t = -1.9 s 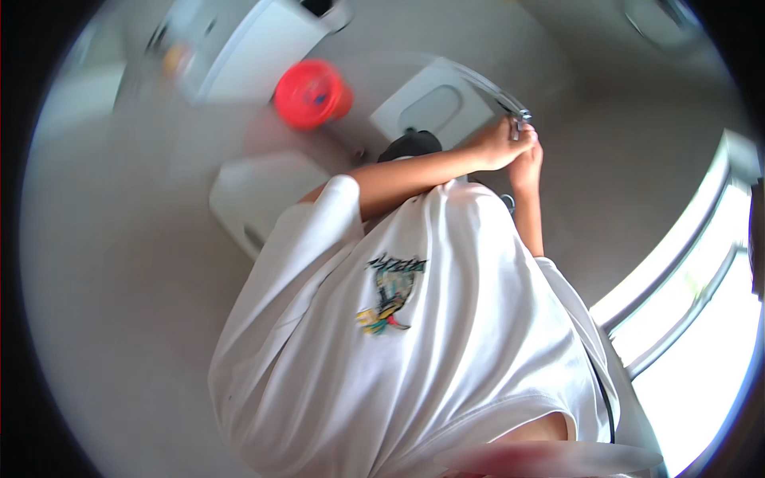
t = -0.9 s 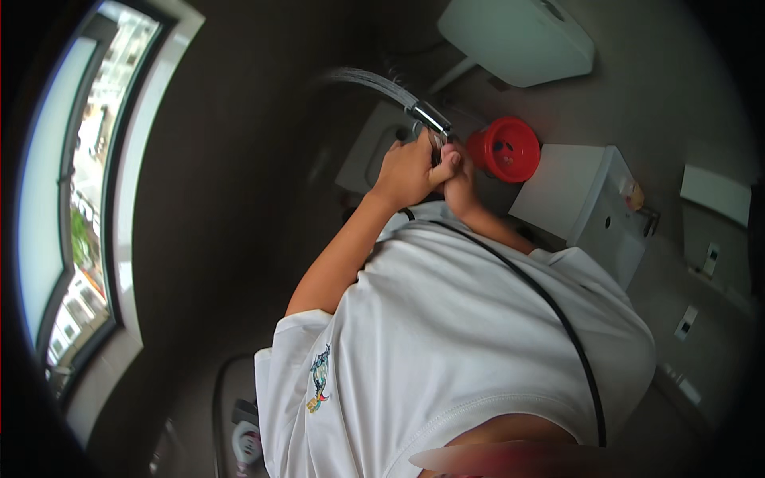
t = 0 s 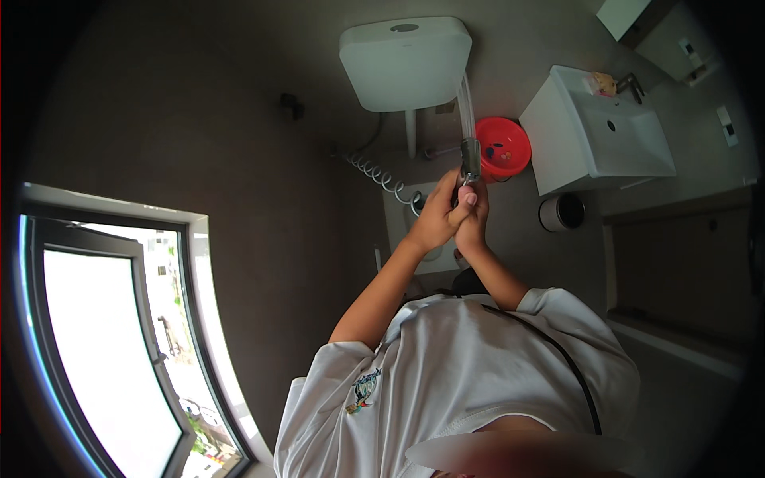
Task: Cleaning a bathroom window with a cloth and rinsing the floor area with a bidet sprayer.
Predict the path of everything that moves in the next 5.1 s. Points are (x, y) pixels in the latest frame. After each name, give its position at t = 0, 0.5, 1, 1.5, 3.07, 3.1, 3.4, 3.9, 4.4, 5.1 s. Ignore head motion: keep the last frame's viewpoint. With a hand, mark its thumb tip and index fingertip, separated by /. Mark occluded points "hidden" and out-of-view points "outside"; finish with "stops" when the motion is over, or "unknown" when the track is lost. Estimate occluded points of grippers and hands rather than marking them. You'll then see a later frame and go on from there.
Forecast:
chrome bidet sprayer with coiled hose: (470, 164) (415, 182) (417, 199) (378, 207) (411, 216) (410, 218) (389, 226) (357, 255) (377, 236) (392, 248)
left hand: (475, 198)/(470, 172) (425, 218)/(423, 196) (419, 232)/(418, 213) (393, 235)/(394, 224) (419, 241)/(419, 230) (418, 239)/(419, 231) (403, 247)/(402, 235) (380, 264)/(387, 264) (401, 230)/(400, 230) (414, 222)/(396, 221)
right hand: (463, 188)/(461, 184) (416, 209)/(412, 203) (406, 228)/(407, 222) (385, 235)/(384, 218) (412, 237)/(411, 238) (412, 236)/(410, 238) (398, 244)/(398, 236) (376, 264)/(368, 252) (402, 229)/(387, 225) (409, 233)/(399, 237)

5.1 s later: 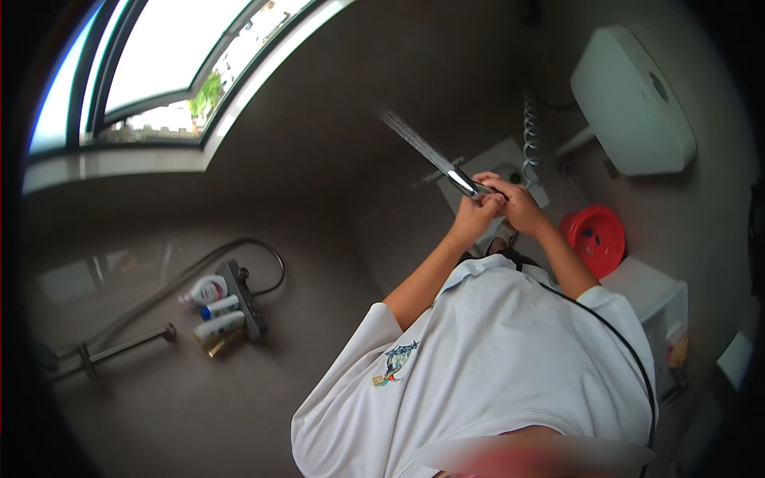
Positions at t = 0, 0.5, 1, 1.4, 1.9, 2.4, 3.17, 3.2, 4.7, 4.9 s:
chrome bidet sprayer with coiled hose: (466, 185) (455, 203) (461, 210) (460, 215) (458, 220) (491, 191) (491, 200) (487, 206) (504, 179) (521, 179)
left hand: (501, 199)/(496, 179) (486, 210)/(477, 191) (489, 195)/(468, 185) (489, 195)/(474, 191) (493, 198)/(478, 199) (519, 177)/(517, 178) (517, 186)/(524, 193) (512, 190)/(520, 198) (522, 167)/(532, 169) (539, 170)/(550, 176)
right hand: (487, 198)/(479, 189) (475, 214)/(469, 204) (482, 206)/(472, 202) (481, 204)/(474, 210) (478, 211)/(477, 218) (513, 184)/(513, 187) (509, 195)/(499, 197) (506, 200)/(496, 203) (520, 172)/(511, 171) (536, 175)/(532, 172)

